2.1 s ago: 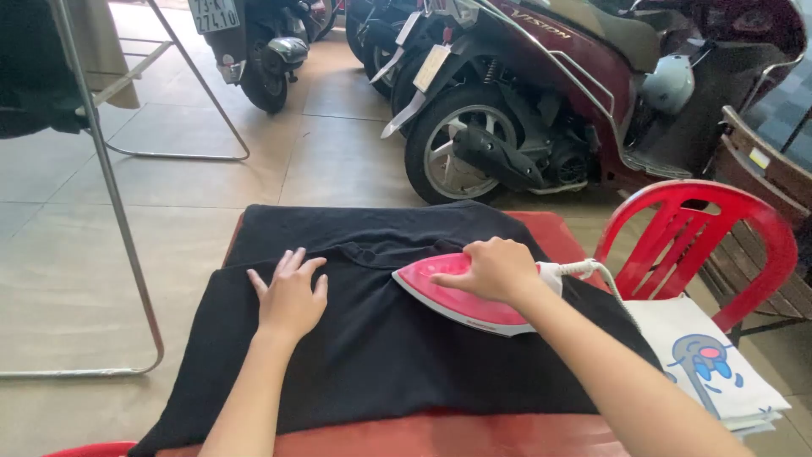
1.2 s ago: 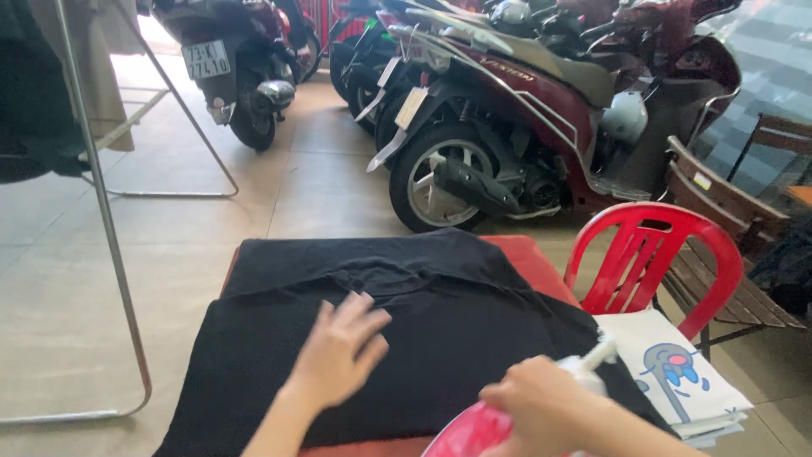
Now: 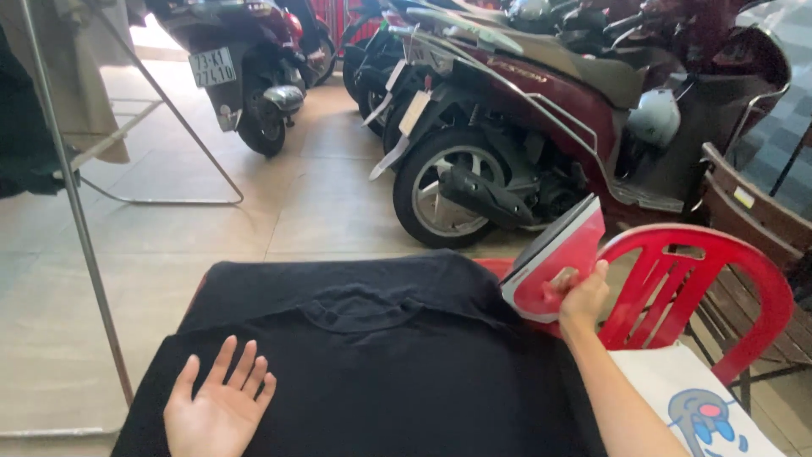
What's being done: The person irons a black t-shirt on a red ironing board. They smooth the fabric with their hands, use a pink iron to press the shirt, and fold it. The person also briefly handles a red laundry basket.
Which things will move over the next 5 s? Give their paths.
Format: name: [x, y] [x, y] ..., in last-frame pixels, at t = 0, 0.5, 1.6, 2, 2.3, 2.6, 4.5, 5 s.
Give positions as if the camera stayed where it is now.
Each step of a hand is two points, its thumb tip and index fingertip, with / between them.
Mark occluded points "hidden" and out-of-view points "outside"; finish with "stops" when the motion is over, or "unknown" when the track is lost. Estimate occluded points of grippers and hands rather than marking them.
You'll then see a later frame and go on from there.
black t-shirt: [362, 368] [362, 368] [398, 366] [407, 372] [392, 354] [392, 352] outside [361, 408]
left hand: [196, 356]/[232, 340] [373, 327]/[382, 322] [404, 307]/[403, 309] [440, 299]/[444, 293] [504, 316]/[501, 315] [506, 319]/[501, 323] outside unknown
right hand: [607, 264]/[574, 285] [529, 328]/[527, 331] [536, 325]/[538, 336] [523, 322]/[522, 323] [521, 321]/[521, 323] [530, 317]/[528, 325] outside outside

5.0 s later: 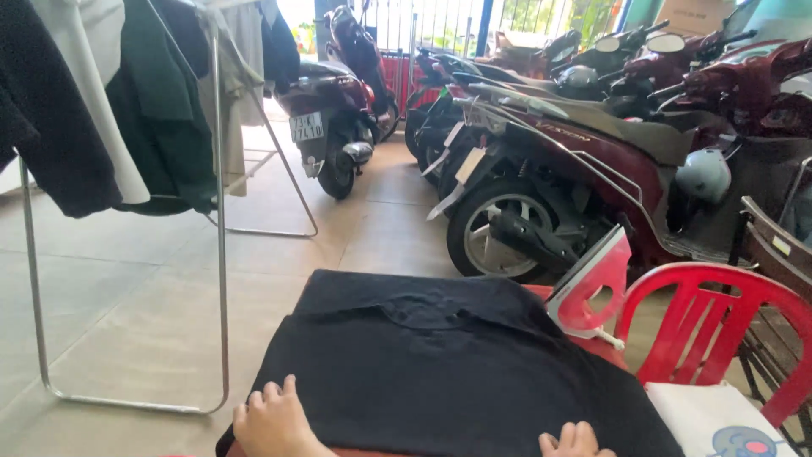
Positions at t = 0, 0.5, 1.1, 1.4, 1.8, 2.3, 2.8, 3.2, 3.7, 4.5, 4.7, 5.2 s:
black t-shirt: [431, 374] [445, 347] [388, 368] [402, 231] [403, 290] [415, 366] [413, 308] [416, 377] [424, 390] [435, 388] [434, 385] [422, 363]
right hand: [248, 424]/[255, 413] [507, 222]/[509, 230] [576, 286]/[557, 283] [562, 168]/[584, 150] [599, 329]/[602, 300] outside/[603, 441] [649, 310]/[641, 305] outside outside [720, 449]/[751, 450] [631, 372]/[637, 368] [561, 328]/[571, 334]

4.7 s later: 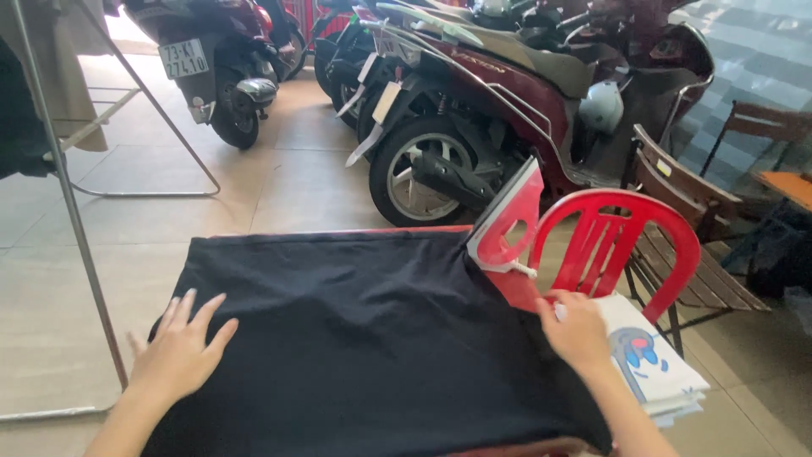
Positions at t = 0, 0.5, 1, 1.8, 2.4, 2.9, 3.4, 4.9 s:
black t-shirt: [355, 345] [344, 322] [343, 318] [350, 380] [343, 382] [364, 437] outside [359, 443]
left hand: [235, 321]/[221, 296] [194, 264]/[181, 272] [168, 258]/[153, 262] [169, 352]/[158, 355] [161, 329]/[152, 310] unknown
right hand: [542, 302]/[547, 297] [479, 268]/[490, 272] [514, 284]/[512, 280] [535, 293]/[535, 295] [511, 284]/[513, 281] outside outside outside

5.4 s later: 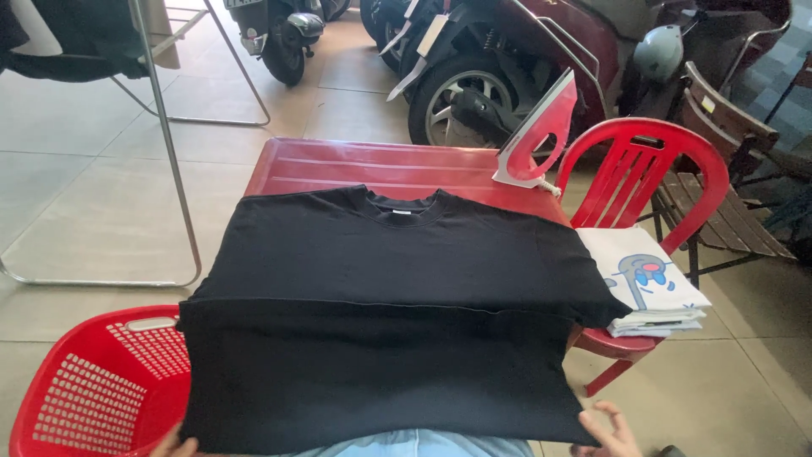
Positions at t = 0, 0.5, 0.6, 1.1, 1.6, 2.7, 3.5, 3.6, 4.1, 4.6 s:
black t-shirt: [391, 311] [395, 299] [396, 288] [389, 260] [393, 233] stops
right hand: [582, 420]/[592, 408] [668, 305]/[678, 299] [662, 308]/[663, 269] [542, 207]/[550, 209] [457, 226]/[468, 199] [431, 246]/[444, 221] [444, 230]/[459, 214] [461, 222]/[483, 209] [479, 210]/[495, 196] [497, 218]/[506, 204]

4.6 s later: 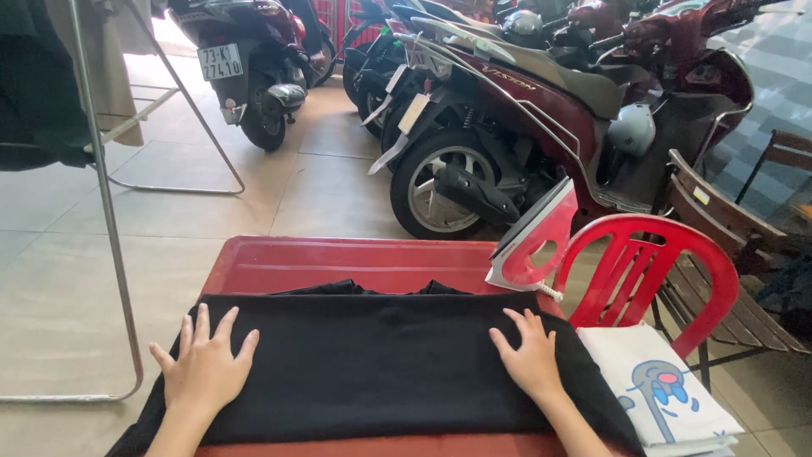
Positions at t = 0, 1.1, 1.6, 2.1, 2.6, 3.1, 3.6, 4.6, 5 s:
pink iron: [534, 242] [545, 240] [560, 304] [503, 396] [505, 364] [502, 331] [500, 330] [488, 341] [482, 346]
right hand: [493, 332]/[503, 312] [552, 250]/[557, 240] [561, 288]/[559, 263] [514, 386]/[497, 376] [512, 346]/[496, 342] [506, 300]/[499, 309] [500, 305]/[492, 303] [487, 329]/[470, 306] [482, 337]/[460, 315]

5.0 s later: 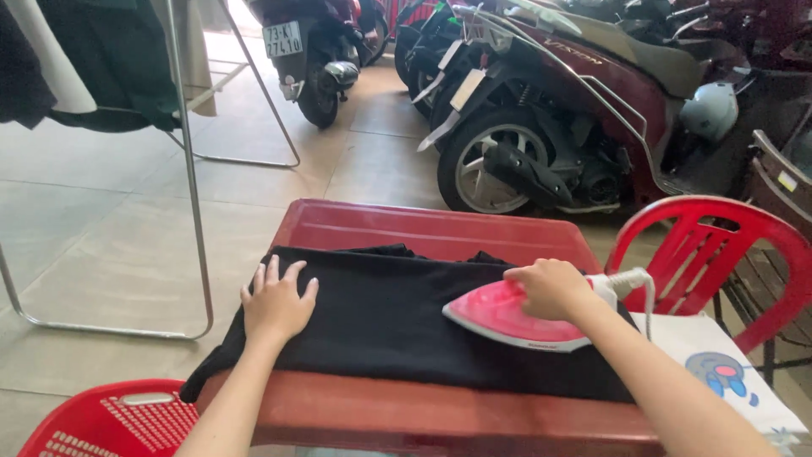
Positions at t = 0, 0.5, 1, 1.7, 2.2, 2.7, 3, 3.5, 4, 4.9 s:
pink iron: [529, 311] [533, 331] [521, 343] [515, 356] [518, 345] [507, 345] [515, 341] [579, 332] [596, 297] [517, 302]
right hand: [530, 301]/[508, 280] [539, 320]/[512, 300] [528, 334]/[503, 308] [532, 331]/[508, 324] [527, 321]/[490, 305] [515, 327]/[480, 307] [520, 325]/[491, 303] [610, 312]/[583, 296] [605, 265]/[579, 252] [525, 281]/[496, 267]

